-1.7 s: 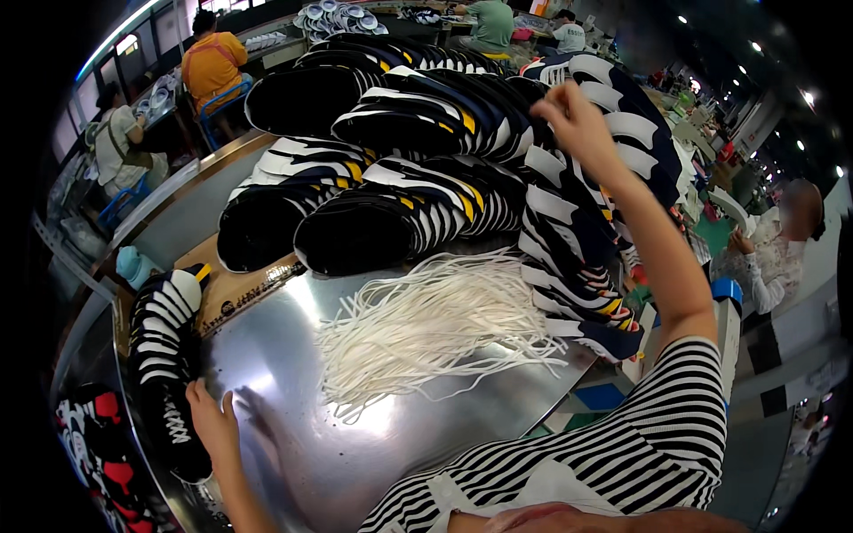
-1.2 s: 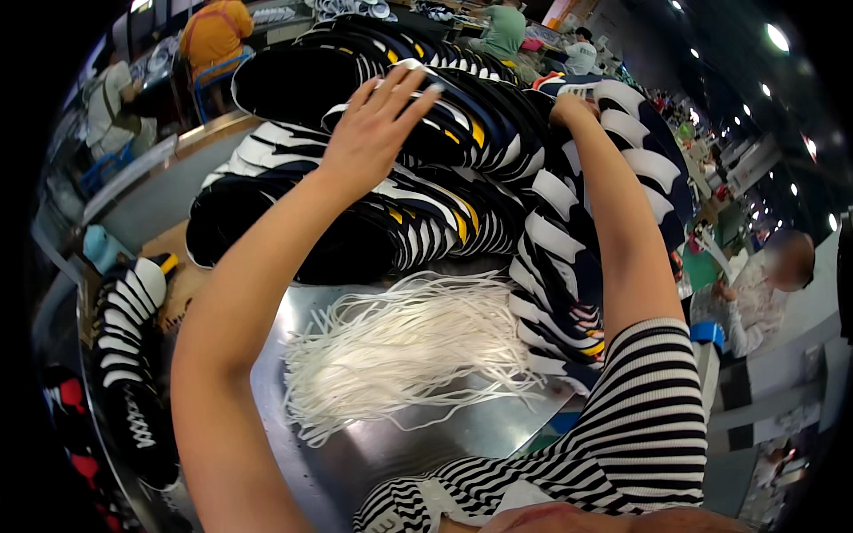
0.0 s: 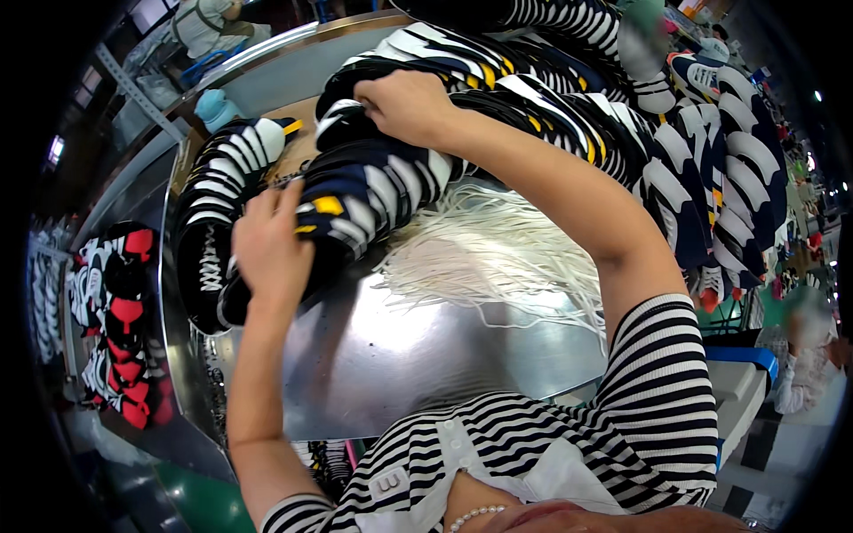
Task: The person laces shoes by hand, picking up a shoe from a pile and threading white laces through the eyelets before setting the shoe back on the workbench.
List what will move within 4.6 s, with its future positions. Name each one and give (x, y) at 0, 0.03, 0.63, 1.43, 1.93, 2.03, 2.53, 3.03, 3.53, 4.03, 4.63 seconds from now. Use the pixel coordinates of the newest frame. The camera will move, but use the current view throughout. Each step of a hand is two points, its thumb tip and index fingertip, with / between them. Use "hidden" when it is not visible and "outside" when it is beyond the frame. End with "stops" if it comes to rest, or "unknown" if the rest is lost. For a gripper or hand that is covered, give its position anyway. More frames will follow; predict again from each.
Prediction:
navy and white shoe upper with yellow stripe: hidden hidden (301, 249) (337, 421) (391, 374) (391, 373) (382, 355) (383, 349) (375, 351) (362, 371) (374, 343)
white shoelace: hidden hidden hidden hidden hidden (481, 321) (455, 399) (437, 382) (433, 394) (426, 396) (432, 382)
small lacing awl with grey handle: hidden hidden (468, 303) (419, 241) (435, 249) (445, 264) (464, 349) (444, 342) (432, 365) (427, 362) (461, 312)
left hand: (284, 237)/(297, 183) (291, 226)/(303, 173) (373, 252)/(361, 228) (283, 434)/(289, 388) (329, 404)/(309, 388) (339, 413)/(320, 403) (374, 372)/(364, 355) (384, 336)/(408, 336) (395, 363)/(402, 355) (410, 376)/(408, 359) (385, 357)/(382, 350)
right hand: (367, 110)/(362, 100) (371, 111)/(371, 102) (455, 303)/(449, 293) (409, 259)/(413, 245) (425, 256)/(425, 251) (429, 274)/(426, 268) (451, 363)/(451, 363) (418, 350)/(415, 351) (415, 375)/(417, 368) (425, 369)/(429, 357) (432, 338)/(437, 309)

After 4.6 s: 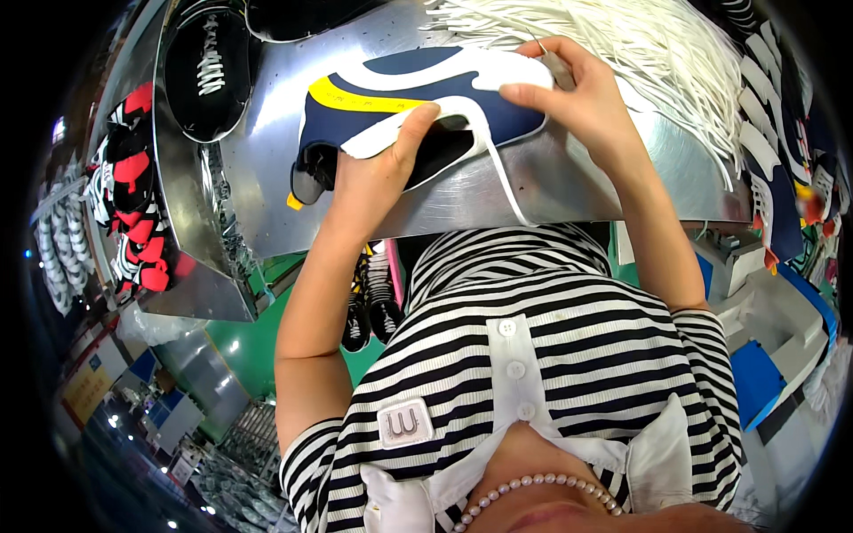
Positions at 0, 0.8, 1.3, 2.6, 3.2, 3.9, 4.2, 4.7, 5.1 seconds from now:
navy and white shoe upper with yellow stripe: (420, 117) (275, 22) (430, 123) (454, 132) (438, 116) (447, 111) (445, 116) (462, 116) (466, 107)
white shoelace: (500, 167) (446, 137) (534, 163) (499, 109) (478, 195) (484, 174) (324, 137) (315, 138) (519, 121)
small lacing awl with grey handle: (554, 65) (595, 250) (546, 97) (508, 129) (574, 88) (573, 93) (596, 87) (605, 104) (621, 108)
left hand: (433, 118)/(430, 117) (293, 88)/(284, 80) (490, 147)/(478, 130) (496, 157)/(502, 139) (454, 136)/(453, 139) (430, 112)/(425, 108) (189, 232)/(190, 231) (183, 191)/(185, 188) (489, 106)/(485, 95)
right hand: (509, 92)/(517, 62) (577, 261)/(580, 250) (507, 113)/(506, 98) (509, 144)/(523, 131) (527, 116)/(552, 73) (531, 109)/(542, 84) (558, 94)/(569, 73) (576, 105)/(584, 91) (573, 109)/(571, 87)

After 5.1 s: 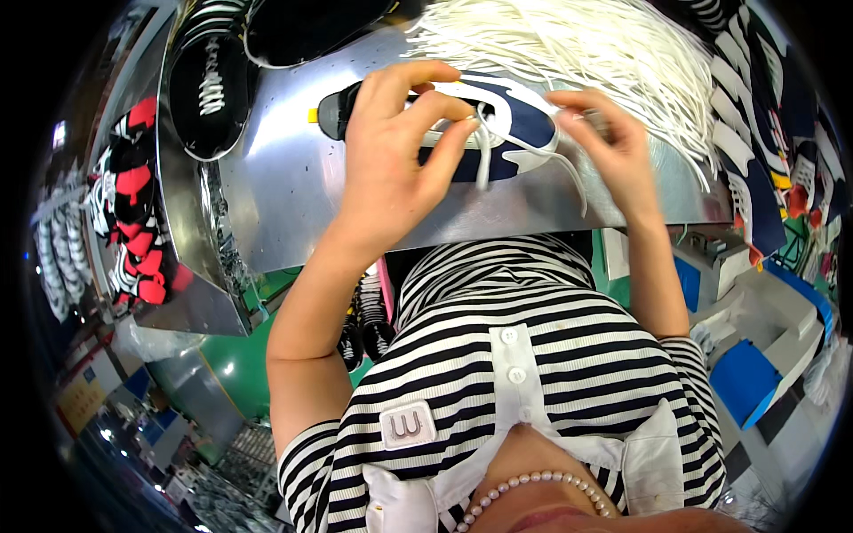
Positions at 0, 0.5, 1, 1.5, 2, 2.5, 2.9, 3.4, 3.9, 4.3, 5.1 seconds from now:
navy and white shoe upper with yellow stripe: (446, 127) (440, 145) (433, 146) (437, 143) (438, 150) (448, 169) (424, 156) (429, 160) (422, 153) (437, 140) (442, 143)
white shoelace: (490, 137) (487, 162) (486, 170) (492, 184) (486, 181) (499, 181) (465, 169) (422, 149) (454, 146) (454, 132) (473, 148)
small lacing awl with grey handle: (590, 120) (510, 110) (501, 129) hidden hidden hidden hidden hidden (492, 137) (486, 170) (507, 172)
left hand: (463, 125)/(459, 115) (449, 100)/(460, 133) (459, 135)/(454, 131) (468, 137)/(472, 161) (463, 149)/(454, 130) (415, 222)/(415, 208) (448, 140)/(441, 133) (283, 246)/(268, 235) (444, 183)/(417, 174) (447, 164)/(407, 140) (453, 175)/(433, 155)
right hand: (545, 124)/(544, 104) (481, 122)/(488, 95) (490, 137)/(498, 122) (479, 139)/(482, 134) (470, 104)/(466, 91) (481, 95)/(481, 79) (464, 107)/(464, 89) (467, 102)/(471, 87) (486, 140)/(481, 112) (484, 177)/(485, 152) (492, 174)/(498, 154)

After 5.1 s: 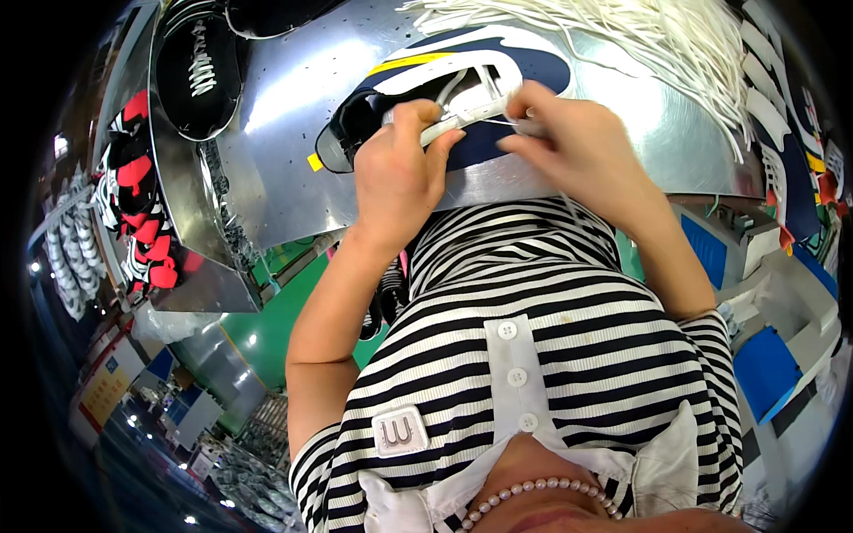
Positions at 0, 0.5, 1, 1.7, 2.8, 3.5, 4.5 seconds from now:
navy and white shoe upper with yellow stripe: (446, 97) (439, 107) (438, 124) (434, 122) (432, 77) stops
white shoelace: (482, 101) (507, 141) (495, 121) (490, 135) (486, 88) (480, 104) (491, 67)
small lacing awl with grey handle: (522, 127) (478, 104) (485, 63) (478, 102) hidden (544, 180) (546, 106)
left hand: (461, 132)/(437, 111) (461, 154)/(449, 138) (472, 143)/(414, 84) (444, 118)/(414, 92) (461, 104)/(447, 88) (455, 94)/(442, 72) (475, 100)/(453, 84)
right hand: (506, 129)/(511, 107) (466, 118)/(463, 109) (450, 84)/(449, 77) (473, 112)/(480, 95) (545, 182)/(548, 175) (506, 196)/(504, 187) (517, 106)/(526, 88)

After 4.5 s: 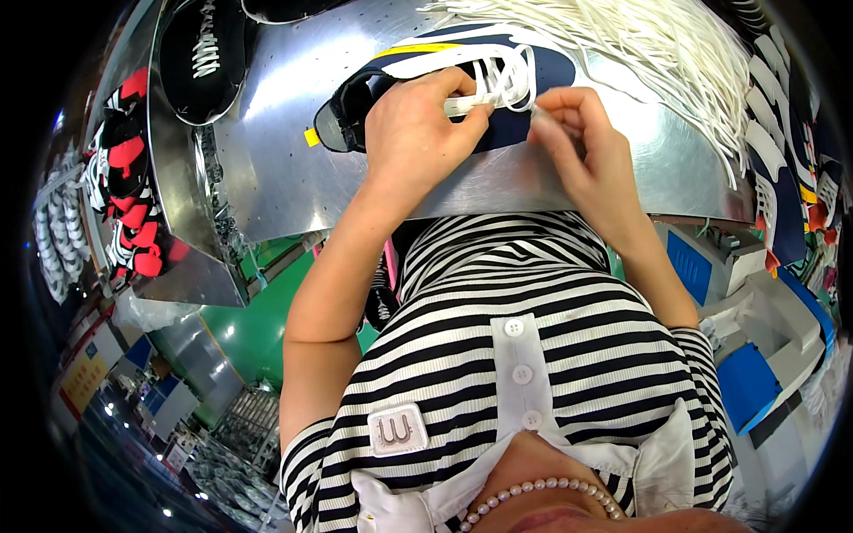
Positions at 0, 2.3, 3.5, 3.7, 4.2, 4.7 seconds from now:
navy and white shoe upper with yellow stripe: (446, 91) (412, 132) (409, 125) (427, 137) (426, 123) (432, 128)
white shoelace: (507, 80) (433, 120) (438, 138) (465, 147) (464, 124) (453, 130)
small lacing awl with grey handle: (557, 124) (463, 53) (501, 81) (506, 86) (505, 75) (479, 123)
left hand: (486, 110)/(465, 93) (403, 107)/(355, 84) (414, 113)/(392, 81) (437, 128)/(417, 86) (436, 108)/(408, 66) (448, 126)/(428, 68)
right hand: (529, 121)/(539, 104) (433, 78)/(426, 60) (432, 108)/(427, 78) (486, 108)/(471, 81) (486, 82)/(487, 70) (463, 129)/(439, 103)

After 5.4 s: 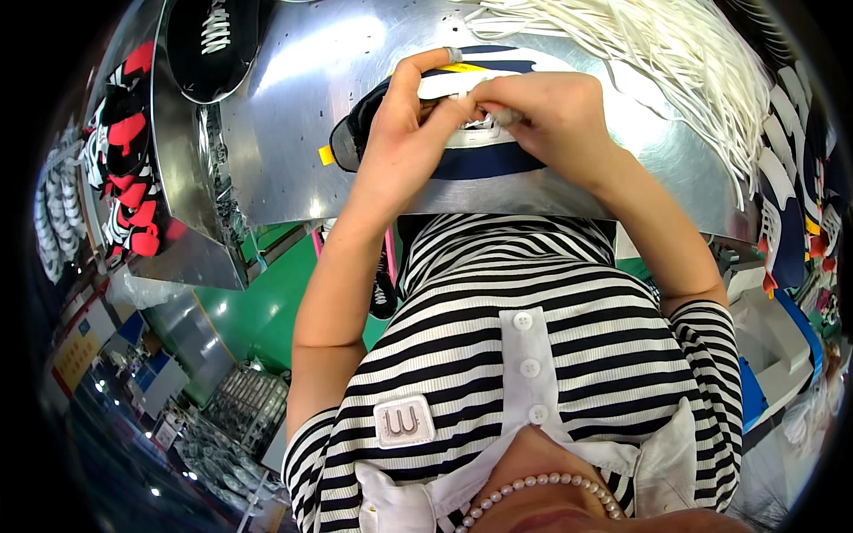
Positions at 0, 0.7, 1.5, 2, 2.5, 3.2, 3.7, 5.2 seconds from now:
navy and white shoe upper with yellow stripe: (460, 113) (466, 97) (462, 93) (456, 96) (458, 96) (473, 114) (499, 137) (504, 151)
white shoelace: (480, 120) (496, 93) (490, 89) (485, 88) (491, 83) (508, 105) (522, 162) (503, 176)
small lacing awl with grey handle: (504, 116) (530, 132) (532, 108) (528, 94) (514, 138) (575, 112) (598, 71) (605, 117)
left hand: (466, 97)/(455, 60) (463, 143)/(452, 112) (472, 123)/(460, 103) (473, 126)/(462, 104) (475, 122)/(456, 101) (481, 145)/(480, 121) (449, 187)/(453, 165) (485, 209)/(480, 199)
right hand: (489, 112)/(478, 103) (494, 133)/(500, 126) (492, 111)/(493, 107) (491, 104)/(488, 107) (514, 139)/(523, 139) (571, 115)/(571, 111) (595, 52)/(596, 52) (566, 128)/(567, 97)

